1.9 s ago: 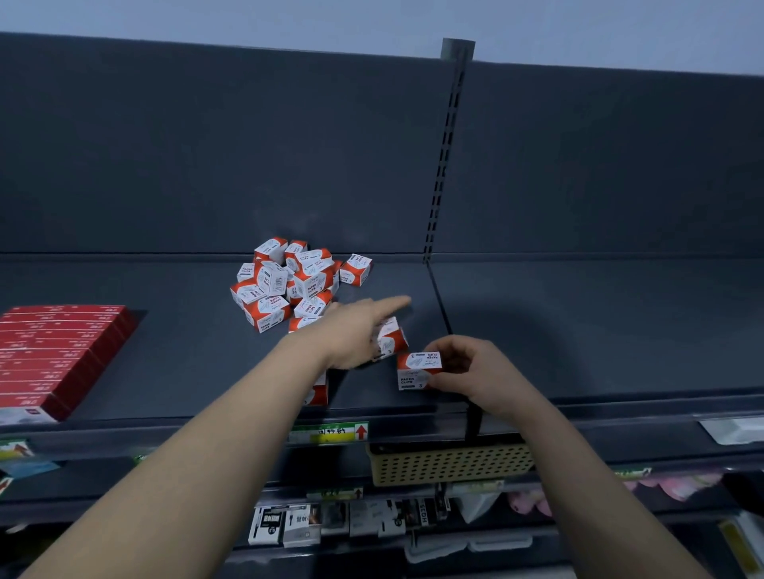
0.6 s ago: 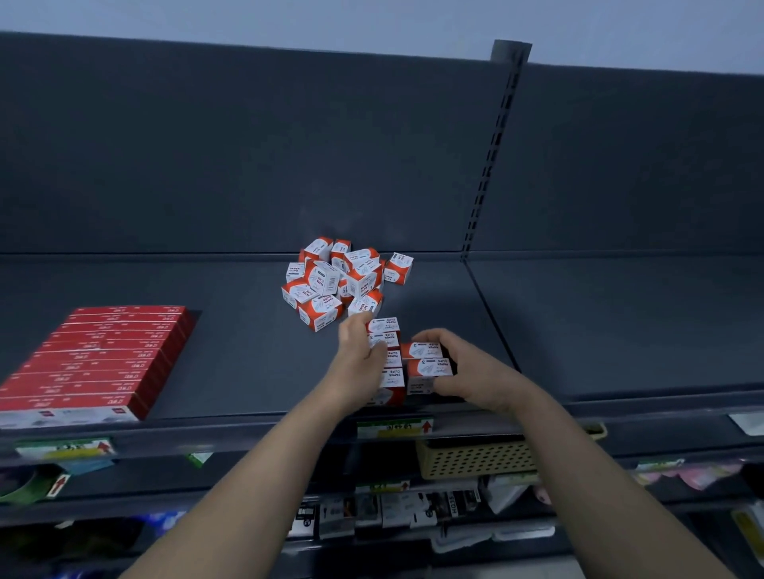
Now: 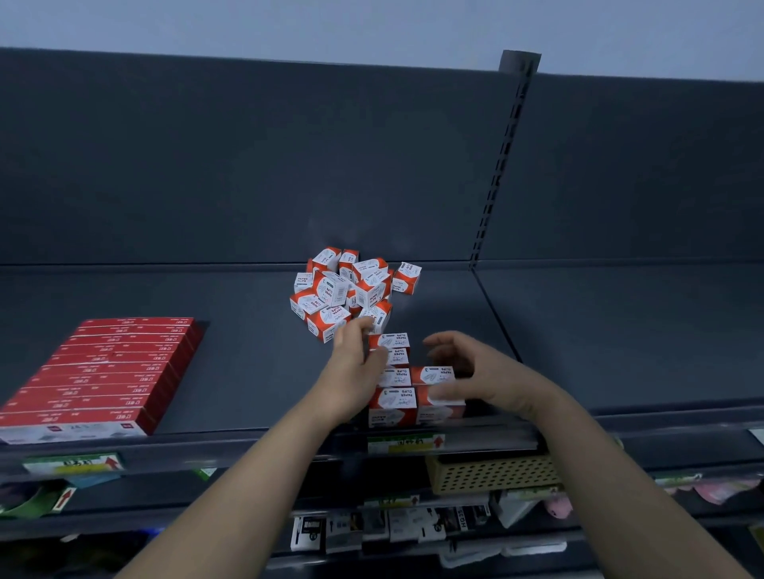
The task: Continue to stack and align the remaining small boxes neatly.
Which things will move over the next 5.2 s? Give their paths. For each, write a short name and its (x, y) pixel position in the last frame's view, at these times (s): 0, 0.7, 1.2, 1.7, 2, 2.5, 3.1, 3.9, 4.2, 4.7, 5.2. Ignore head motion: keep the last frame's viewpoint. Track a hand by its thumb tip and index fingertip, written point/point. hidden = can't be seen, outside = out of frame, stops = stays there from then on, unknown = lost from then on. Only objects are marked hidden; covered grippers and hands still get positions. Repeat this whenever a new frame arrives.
orange and white paper clip box: (371, 290) (384, 285) (466, 305) (472, 342) (467, 347) (434, 352) (474, 336) (443, 354) (431, 353) stops
orange and white paper clip box: (375, 315) (377, 317) (407, 313) (428, 339) (423, 336) (427, 332) (424, 337) (425, 334) (429, 334) (424, 341) (425, 342)
left hand: (382, 342)/(378, 321) (381, 311)/(360, 319) (405, 302)/(400, 303) (430, 327)/(433, 317) (423, 329)/(426, 318) (417, 326)/(424, 322) (417, 324)/(424, 317) (408, 318)/(420, 321) (411, 324)/(422, 327) (389, 326)/(401, 326) (342, 287)/(317, 269)
right hand: (424, 394)/(421, 345) (378, 298)/(380, 277) (461, 309)/(457, 292) (477, 347)/(470, 325) (473, 358)/(470, 333) (449, 358)/(446, 340) (461, 343)/(464, 318) (454, 366)/(454, 335) (456, 363)/(448, 343) (441, 345)/(429, 331) (422, 301)/(411, 280)

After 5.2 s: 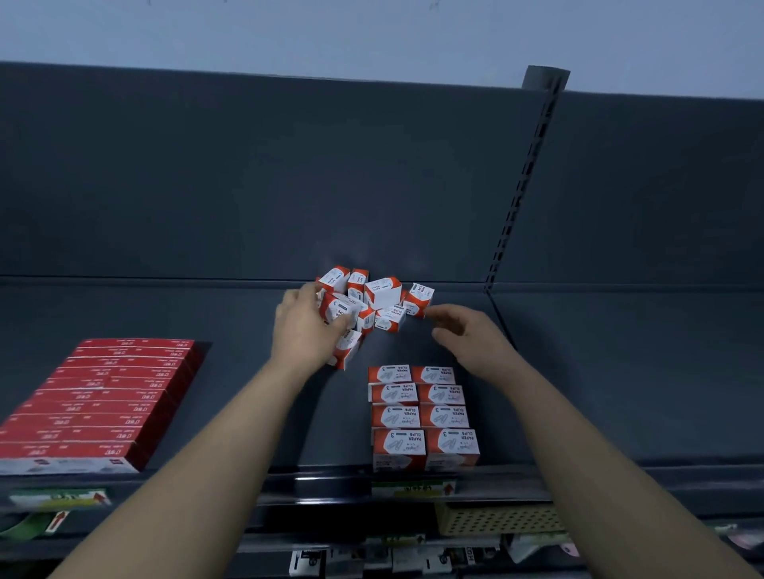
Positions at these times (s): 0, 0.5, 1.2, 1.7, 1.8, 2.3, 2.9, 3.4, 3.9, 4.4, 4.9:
orange and white paper clip box: (340, 309) (338, 291) (390, 320) (398, 352) stops
orange and white paper clip box: (382, 293) (384, 292) (455, 321) (464, 341) (466, 336) (435, 345) (435, 361) stops
orange and white paper clip box: (346, 347) (346, 347) (346, 347) (346, 347) (346, 347) (346, 347) (346, 347) (344, 337) (345, 332) (362, 315) (354, 353)
orange and white paper clip box: (389, 318) (389, 318) (389, 318) (389, 318) (389, 318) (389, 318) (389, 318) (390, 315) (402, 316) (472, 316) (478, 356)
left hand: (349, 312)/(323, 291) (361, 311)/(332, 275) (387, 324)/(396, 301) (393, 345)/(403, 344) (388, 343)/(399, 344) (384, 343)/(398, 347) (396, 351)/(407, 344) (342, 334)/(338, 325) (356, 345)/(344, 322) (358, 294)/(366, 293) (350, 343)/(341, 339)
right hand: (434, 330)/(423, 307) (394, 294)/(382, 275) (459, 315)/(452, 306) (463, 337)/(461, 317) (464, 331)/(473, 302) (434, 357)/(433, 337) (444, 358)/(431, 354) (412, 317)/(402, 311) (408, 317)/(408, 301) (477, 294)/(458, 306) (472, 350)/(483, 339)

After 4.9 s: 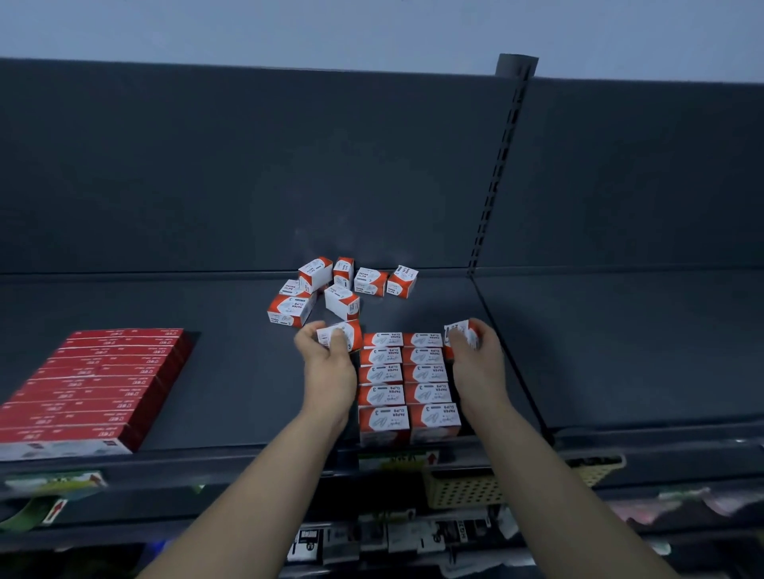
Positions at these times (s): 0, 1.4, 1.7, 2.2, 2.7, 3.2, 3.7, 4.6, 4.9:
orange and white paper clip box: (339, 335) (385, 383) stops
orange and white paper clip box: (460, 335) (436, 382) stops
orange and white paper clip box: (341, 301) (341, 301) (341, 301) (342, 302) (340, 302) (337, 304) (378, 343) (383, 352) (383, 352)
orange and white paper clip box: (402, 282) (402, 282) (402, 282) (402, 282) (402, 280) (411, 270) (413, 291) (378, 335) (378, 334)
left hand: (335, 326)/(326, 323) (381, 396)/(377, 361) (383, 396)/(378, 360) (341, 300)/(337, 276) (355, 296)/(345, 299) (342, 307)/(340, 272) (377, 338)/(378, 318) (355, 339)/(358, 322) (349, 331)/(359, 330)
right hand: (453, 329)/(464, 319) (434, 399)/(430, 357) (433, 399)/(432, 357) (432, 299)/(433, 275) (411, 290)/(411, 270) (407, 280)/(411, 262) (421, 290)/(414, 263) (389, 330)/(376, 324) (388, 316)/(375, 307)

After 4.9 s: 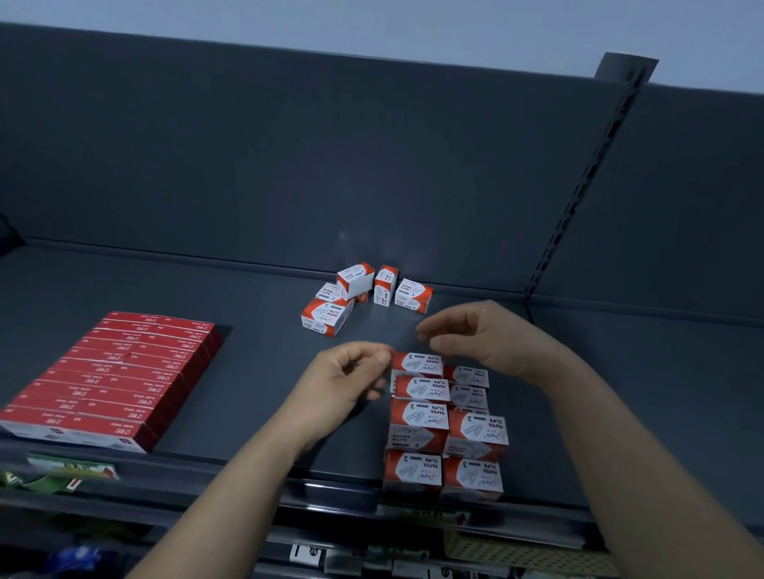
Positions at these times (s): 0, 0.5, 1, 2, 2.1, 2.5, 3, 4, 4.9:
orange and white paper clip box: (326, 315) (328, 312) (324, 313) (342, 315) (346, 317) (381, 317) (453, 313) (473, 397) (474, 396)
orange and white paper clip box: (356, 279) (355, 279) (367, 266) (420, 325) (418, 333) (421, 343) stops
left hand: (385, 356)/(396, 355) (331, 312)/(299, 308) (335, 315)/(316, 314) (337, 318)/(322, 299) (341, 319)/(330, 302) (379, 316)/(373, 294) (431, 300)/(426, 288) (419, 343)/(398, 323) (388, 278)/(375, 260)
right hand: (430, 344)/(416, 331) (383, 282)/(369, 258) (375, 278)/(361, 265) (422, 330)/(416, 307) (420, 340)/(414, 321) (427, 330)/(413, 328) (463, 324)/(461, 300) (498, 401)/(478, 388) (413, 309)/(418, 300)

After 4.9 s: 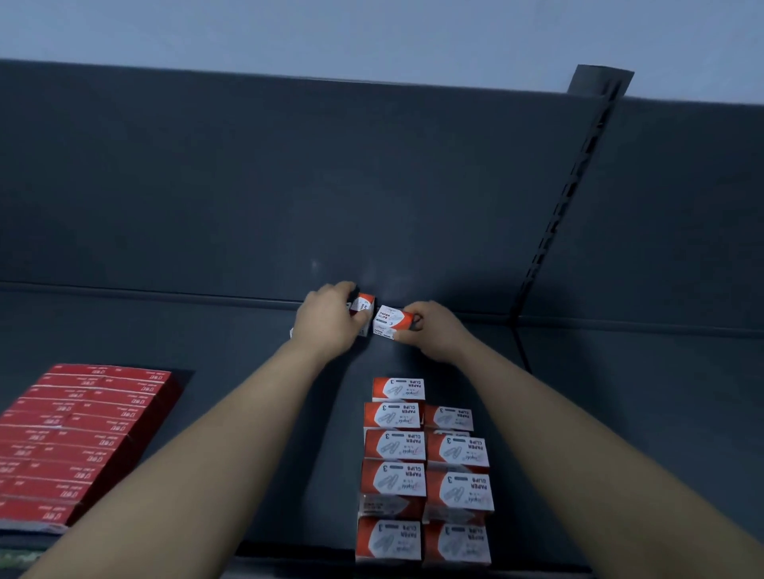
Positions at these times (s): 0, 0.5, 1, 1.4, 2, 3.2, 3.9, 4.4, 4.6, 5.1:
orange and white paper clip box: (362, 309) (383, 297) (371, 327) (387, 334) (465, 368) (452, 396) stops
orange and white paper clip box: (393, 322) (467, 327) (479, 390) (458, 418) stops
orange and white paper clip box: (310, 328) (310, 328) (310, 328) (310, 328) (310, 328) (310, 328) (317, 328) (311, 348) (307, 351) (318, 362)
orange and white paper clip box: (332, 311) (332, 311) (332, 311) (332, 311) (332, 311) (332, 311) (332, 311) (327, 325) (336, 331) (389, 326)
left hand: (365, 308)/(351, 288) (373, 296)/(368, 298) (380, 302)/(366, 323) (377, 334)/(374, 309) (470, 375)/(459, 331) (395, 390)/(384, 371) (336, 332)/(311, 333) (317, 359)/(306, 347) (312, 363)/(305, 350) (310, 378)/(305, 352)
right hand: (393, 339)/(399, 329) (485, 337)/(468, 317) (495, 388)/(483, 368) (476, 428)/(466, 411) (476, 385)/(470, 344) (467, 389)/(422, 407) (363, 316)/(353, 301) (332, 325)/(308, 303) (336, 334)/(323, 320) (388, 329)/(385, 306)

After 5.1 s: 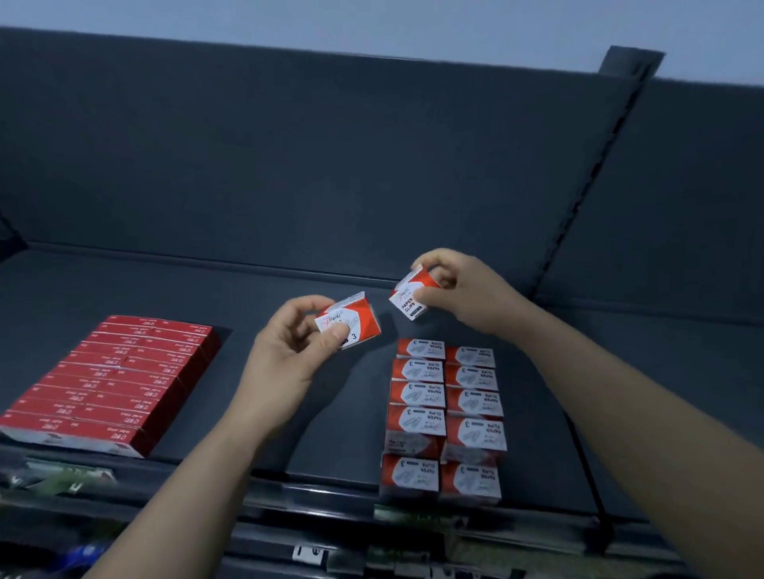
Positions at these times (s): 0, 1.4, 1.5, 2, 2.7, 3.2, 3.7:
orange and white paper clip box: (349, 321) (414, 460) stops
orange and white paper clip box: (414, 293) (480, 472) stops
left hand: (344, 330)/(339, 309) (418, 488)/(388, 433) (425, 486)/(383, 403) (386, 376)/(448, 408) (398, 369)/(441, 394) (398, 393)/(429, 387) (392, 395)/(421, 394)
right hand: (414, 294)/(412, 273) (474, 501)/(514, 458) (481, 503)/(518, 430) (536, 405)/(471, 393) (514, 390)/(451, 387) (493, 397)/(456, 393) (500, 400)/(459, 403)

